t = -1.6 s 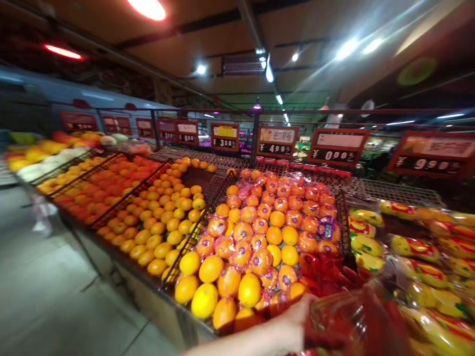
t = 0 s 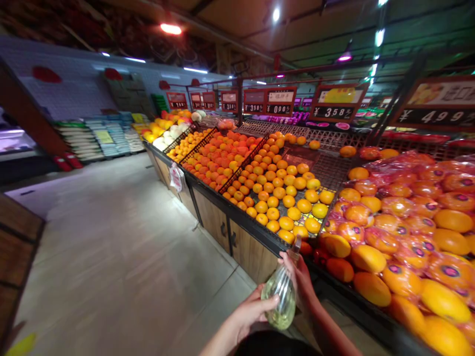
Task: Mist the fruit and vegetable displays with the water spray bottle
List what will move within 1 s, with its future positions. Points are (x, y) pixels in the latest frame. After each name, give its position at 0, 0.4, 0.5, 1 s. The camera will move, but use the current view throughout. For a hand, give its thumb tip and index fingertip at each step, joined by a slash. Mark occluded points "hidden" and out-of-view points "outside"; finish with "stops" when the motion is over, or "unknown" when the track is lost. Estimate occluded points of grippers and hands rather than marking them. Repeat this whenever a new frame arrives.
clear plastic spray bottle: (281, 292) (245, 246) (235, 240) (219, 221)
left hand: (278, 299)/(279, 289) (242, 249)/(243, 250) (231, 240)/(234, 242) unknown
right hand: (284, 253)/(284, 252) (243, 219)/(245, 221) unknown

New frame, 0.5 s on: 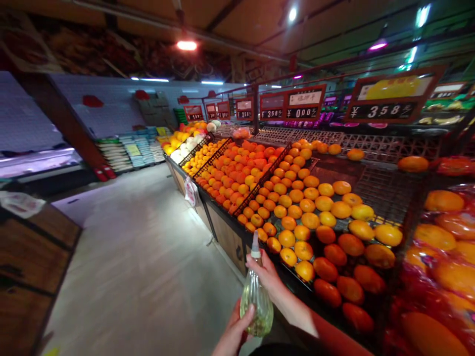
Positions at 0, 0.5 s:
clear plastic spray bottle: (256, 297) (234, 265)

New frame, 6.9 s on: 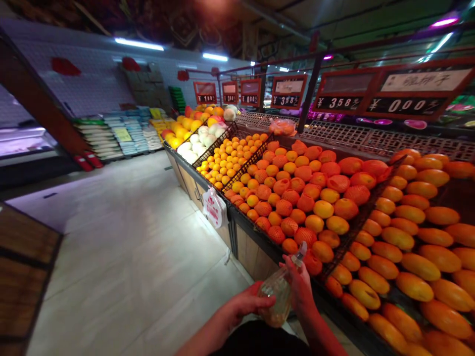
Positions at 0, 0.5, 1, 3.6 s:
clear plastic spray bottle: (280, 292) (235, 238) (207, 212) (287, 218)
left hand: (274, 305)/(278, 293) (232, 240)/(236, 240) (204, 212)/(208, 217) (280, 216)/(289, 217)
right hand: (286, 257)/(287, 258) (235, 213)/(237, 217) (206, 189)/(211, 191) (305, 197)/(310, 202)

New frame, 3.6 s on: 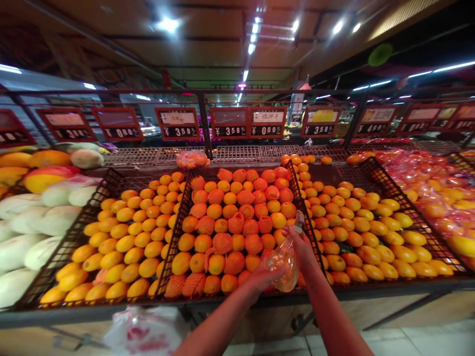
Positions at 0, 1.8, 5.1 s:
clear plastic spray bottle: (286, 261) (298, 235) outside
left hand: (284, 268)/(281, 256) (305, 241)/(299, 236) unknown
right hand: (287, 228)/(286, 228) (301, 205)/(299, 206) outside

